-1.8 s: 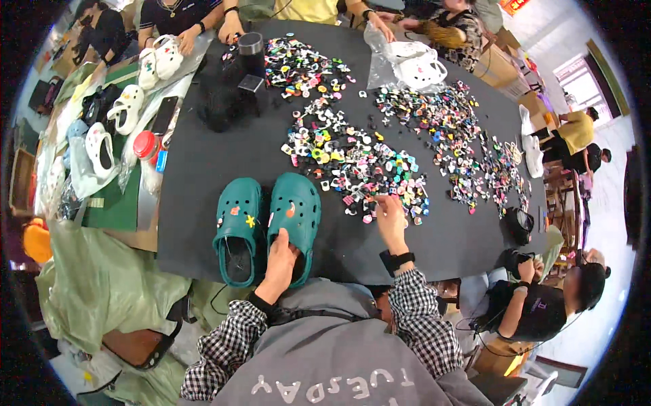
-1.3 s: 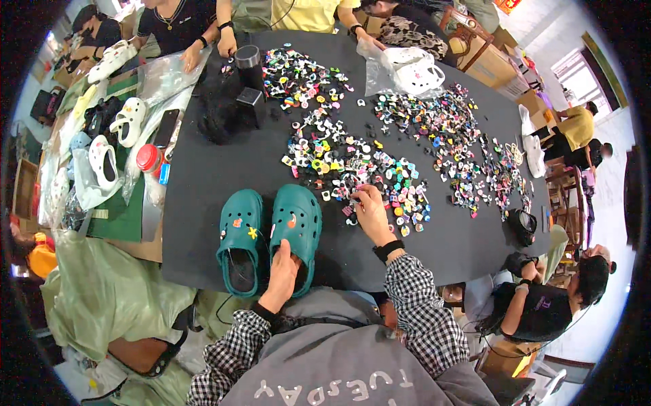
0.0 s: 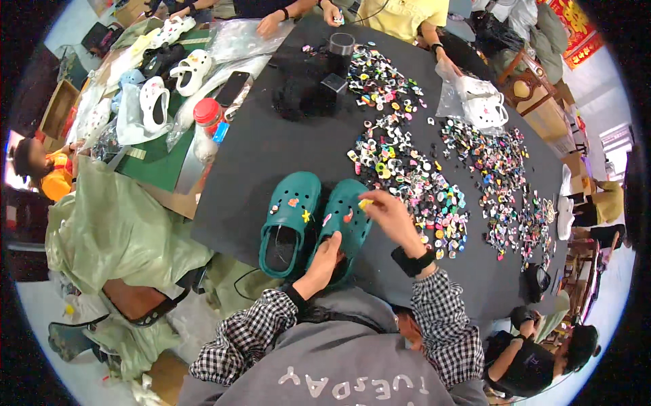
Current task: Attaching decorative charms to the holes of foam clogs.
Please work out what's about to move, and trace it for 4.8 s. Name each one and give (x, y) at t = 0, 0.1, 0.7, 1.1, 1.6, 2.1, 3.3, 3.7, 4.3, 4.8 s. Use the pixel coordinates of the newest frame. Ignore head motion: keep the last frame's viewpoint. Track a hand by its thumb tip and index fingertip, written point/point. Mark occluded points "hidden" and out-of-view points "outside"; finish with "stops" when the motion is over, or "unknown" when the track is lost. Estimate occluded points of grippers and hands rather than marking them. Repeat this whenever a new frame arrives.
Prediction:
small yellow charm: (364, 204) (357, 215) (353, 218) (353, 219) (354, 226) (352, 226) (384, 218) (407, 207) (416, 207) (415, 208)
left hand: (336, 233)/(347, 244) (338, 233)/(348, 243) (334, 230)/(347, 236) (337, 231)/(343, 242) (337, 230)/(349, 237) (332, 230)/(346, 232) (330, 232)/(343, 231) (337, 233)/(348, 234) (340, 234)/(350, 239) (340, 236)/(344, 231)
right hand: (367, 207)/(364, 199) (361, 216)/(361, 207) (355, 221)/(356, 215) (354, 222)/(356, 216) (355, 229)/(360, 222) (353, 231)/(357, 221) (382, 221)/(384, 216) (407, 207)/(407, 205) (414, 208)/(413, 203) (413, 207)/(410, 203)

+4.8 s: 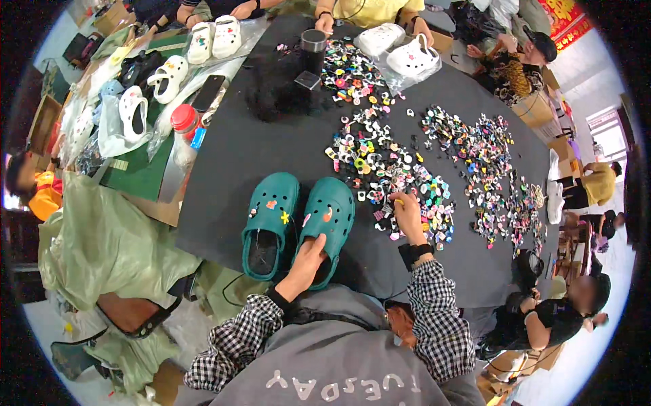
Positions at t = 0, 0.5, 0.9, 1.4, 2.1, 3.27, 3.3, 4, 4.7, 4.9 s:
right hand: (397, 202)/(393, 197) (393, 211)/(393, 205) (396, 212)/(395, 204) (404, 205)/(403, 201) (385, 204)/(380, 189) (405, 204)/(411, 197) (405, 204)/(412, 197) (390, 184)/(392, 180) (392, 192)/(398, 183) (393, 195)/(400, 187)

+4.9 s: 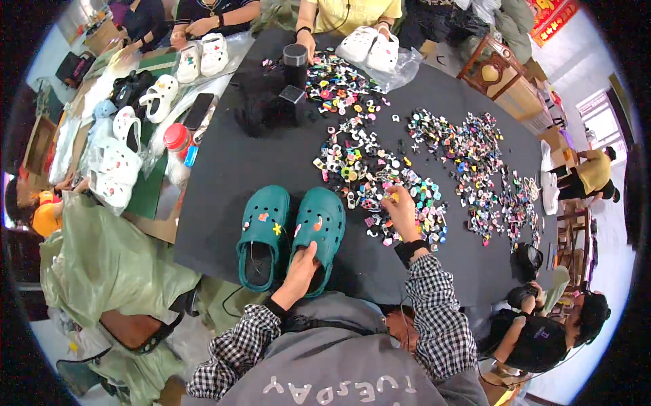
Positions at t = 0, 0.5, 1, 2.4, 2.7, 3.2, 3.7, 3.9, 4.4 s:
small yellow charm: (394, 197) (393, 198) (362, 179) hidden hidden (422, 227) (443, 220) hidden hidden
left hand: (313, 243)/(317, 236) (313, 243)/(318, 236) (314, 242)/(322, 245) (304, 248)/(310, 249) (302, 245)/(307, 240) (302, 242)/(309, 247) (303, 241)/(310, 238) stops
right hand: (384, 200)/(391, 192) (386, 200)/(392, 189) (358, 182)/(361, 171) (351, 163)/(357, 156) (362, 187)/(371, 181) (412, 221)/(421, 217) (440, 213)/(445, 208) (421, 211)/(422, 206) (356, 190)/(346, 180)

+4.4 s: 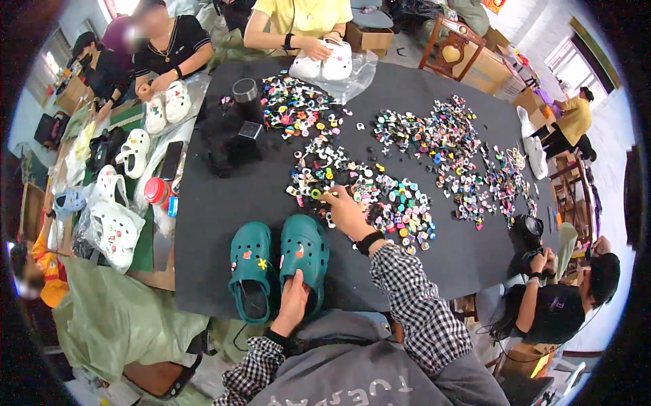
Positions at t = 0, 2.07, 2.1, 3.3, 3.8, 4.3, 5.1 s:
right hand: (334, 207)/(322, 200) (366, 202)/(356, 194) (365, 201)/(356, 194) (370, 214)/(367, 203) (352, 212)/(348, 204) (356, 211)/(353, 209) (345, 212)/(345, 209)

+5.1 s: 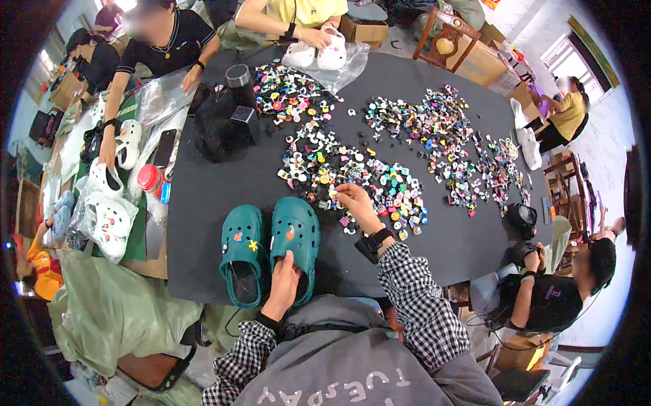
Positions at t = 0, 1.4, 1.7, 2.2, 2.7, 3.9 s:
right hand: (337, 195)/(336, 193) (353, 223)/(353, 215) (400, 235)/(400, 229) (408, 234)/(412, 232) (404, 235)/(410, 234) (398, 213)/(399, 207)

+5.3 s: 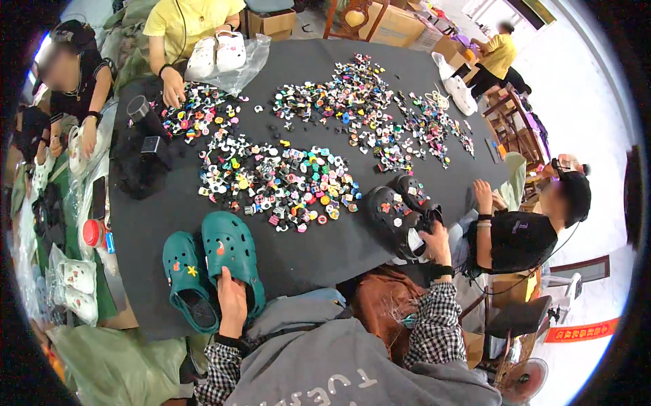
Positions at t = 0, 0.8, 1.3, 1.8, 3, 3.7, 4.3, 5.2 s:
teal foam clog: hidden (237, 250) (235, 274) (281, 243) (235, 251) stops
pair of black clogs with charms: (404, 216) (384, 200) (180, 233) (118, 303) (58, 239) stops
right hand: (421, 232)/(433, 222) (406, 211)/(409, 208) (199, 228)/(199, 216) (104, 278)/(112, 272) (331, 231)/(325, 224) (328, 174)/(325, 170) (319, 167)/(316, 163) (287, 166)/(289, 159)

